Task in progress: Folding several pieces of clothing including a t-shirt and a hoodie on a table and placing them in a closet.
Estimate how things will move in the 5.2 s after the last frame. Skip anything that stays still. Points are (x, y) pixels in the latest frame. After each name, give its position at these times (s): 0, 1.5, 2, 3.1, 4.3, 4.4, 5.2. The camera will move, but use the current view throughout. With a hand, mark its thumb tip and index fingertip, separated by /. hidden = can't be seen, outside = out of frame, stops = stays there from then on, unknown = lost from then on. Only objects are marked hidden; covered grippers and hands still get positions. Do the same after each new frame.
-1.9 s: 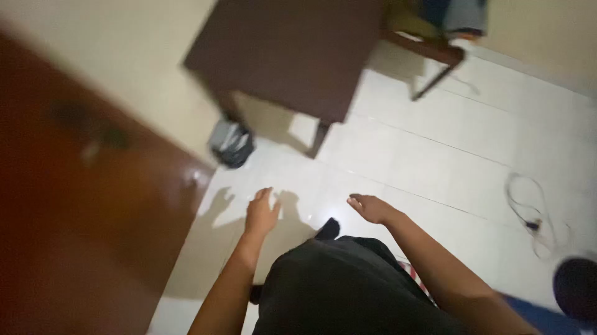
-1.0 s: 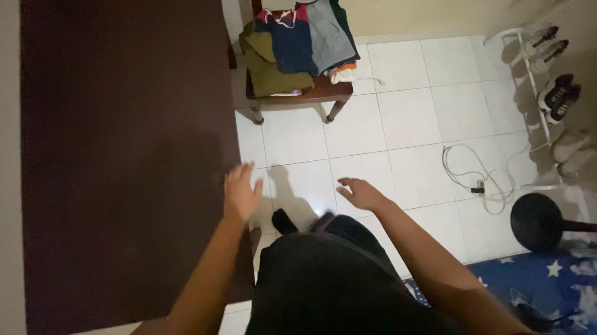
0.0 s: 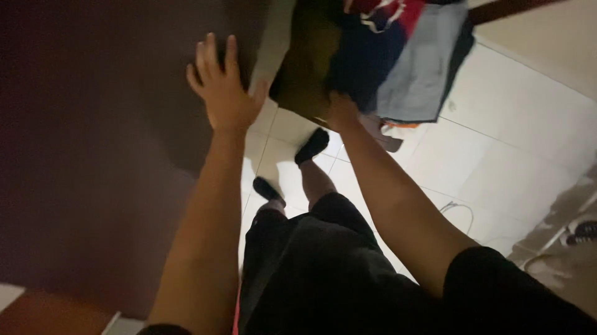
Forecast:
navy t-shirt with red sleeves: (368, 51) (93, 267) (17, 302) outside (13, 197) outside outside
left hand: (260, 78)/(227, 39) (43, 239)/(52, 233) outside outside (75, 228)/(80, 250) (102, 224)/(115, 243) (140, 240)/(151, 230)
right hand: (321, 111)/(324, 103) (93, 198)/(100, 184) (14, 256)/outside (28, 134)/(28, 129) (71, 107)/(49, 88) (93, 110)/(75, 91) (146, 114)/(155, 93)

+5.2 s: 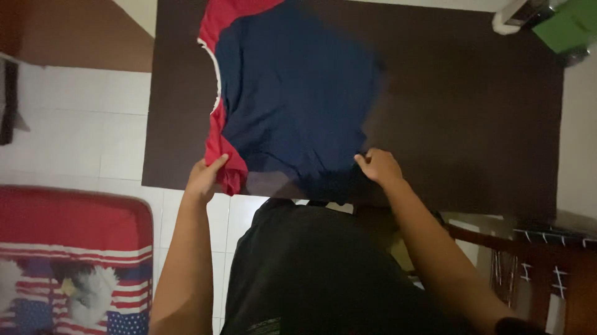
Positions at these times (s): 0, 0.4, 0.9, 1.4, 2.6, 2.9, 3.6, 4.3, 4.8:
navy t-shirt with red sleeves: (289, 100) (281, 103) (287, 103) (286, 106) (292, 65) (294, 47) (295, 101) (295, 107) (294, 109)
left hand: (226, 157)/(228, 158) (201, 177)/(202, 181) (193, 180)/(201, 179) (178, 180)/(185, 182) unknown
right hand: (355, 157)/(368, 158) (350, 148)/(357, 144) (366, 152)/(388, 148) (380, 161)/(390, 160) unknown

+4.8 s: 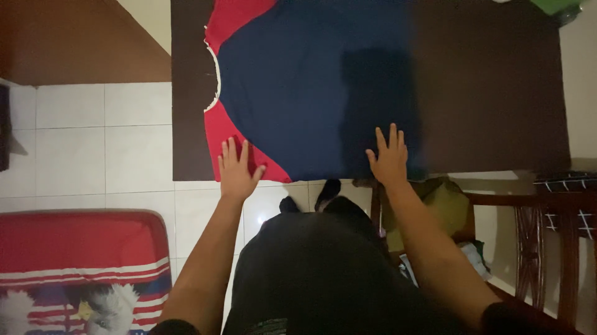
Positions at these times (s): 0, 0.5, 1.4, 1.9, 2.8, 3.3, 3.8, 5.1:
navy t-shirt with red sleeves: (312, 93) (312, 93) (312, 93) (304, 90) (308, 67) (310, 74) (314, 67) (312, 82)
left hand: (258, 165)/(241, 142) (268, 119)/(249, 102) (289, 17)/outside outside (272, 4)/outside (275, 1)/outside (273, 1)/outside (253, 149)/(233, 130)
right hand: (370, 150)/(380, 129) (373, 105)/(382, 90) (366, 9)/outside (364, 10)/outside (370, 0)/outside outside outside (376, 159)/(385, 138)

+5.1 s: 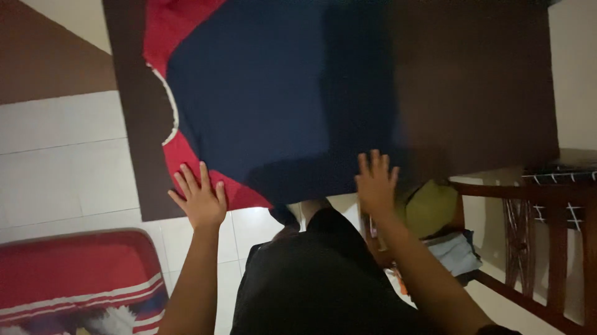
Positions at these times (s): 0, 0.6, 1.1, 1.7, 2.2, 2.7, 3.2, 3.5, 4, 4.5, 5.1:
navy t-shirt with red sleeves: (278, 100) (283, 104) (280, 113) (271, 70) (269, 63) (272, 80) (266, 99) (263, 101) (254, 99) (265, 95) (272, 96)
left hand: (220, 183)/(196, 166) (201, 214)/(203, 218) (191, 219)/(183, 217) (135, 117)/(122, 124) (174, 151)/(155, 163) (165, 172)/(165, 176) (169, 180)/(158, 183) (221, 179)/(193, 159) (225, 182)/(196, 158) (219, 186)/(199, 175) (179, 178)/(162, 178)
right hand: (356, 177)/(363, 154) (400, 177)/(418, 177) (417, 162)/(419, 160) (395, 78)/(401, 74) (388, 115)/(403, 123) (405, 129)/(404, 129) (380, 138)/(396, 130) (244, 153)/(243, 144) (206, 156)/(205, 151) (228, 174)/(226, 172) (240, 178)/(237, 171)

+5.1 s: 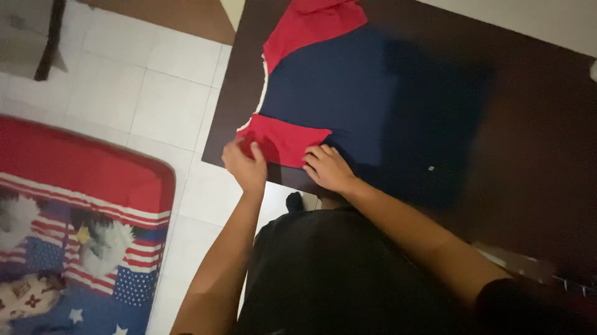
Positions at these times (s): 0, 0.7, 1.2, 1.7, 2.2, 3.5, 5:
navy t-shirt with red sleeves: (364, 110) (366, 105) (366, 105) (365, 108) (367, 119) (353, 135) (354, 131)
left hand: (255, 144)/(242, 139) (307, 159)/(287, 121) (327, 64)/(322, 40) (328, 17)/outside (304, 43)/(309, 32) (314, 87)/(296, 52) (257, 156)/(254, 139)
right hand: (306, 168)/(305, 160) (445, 163)/(461, 148) (491, 81)/(494, 60) (484, 80)/(492, 71) (492, 104)/(496, 95) (445, 130)/(462, 114) (304, 157)/(303, 151)

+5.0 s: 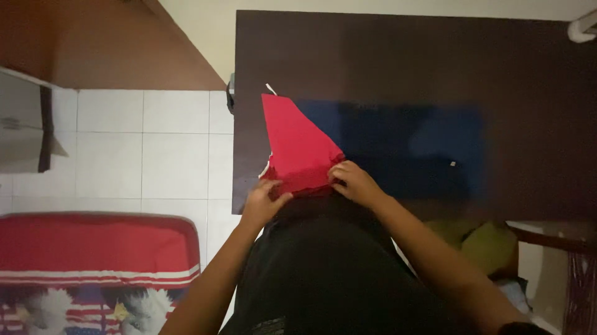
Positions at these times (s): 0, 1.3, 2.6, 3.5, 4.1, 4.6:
navy t-shirt with red sleeves: (371, 149) (371, 150) (371, 152) (314, 151) stops
left hand: (288, 197)/(280, 182) (310, 143)/(299, 117) (378, 160)/(347, 133) (272, 158)/(262, 152) (302, 148)/(281, 118) (299, 147)/(279, 119)
right hand: (333, 187)/(331, 181) (449, 157)/(468, 142) (457, 156)/(472, 122) (294, 161)/(292, 133) (357, 147)/(377, 139) (364, 145)/(368, 144)

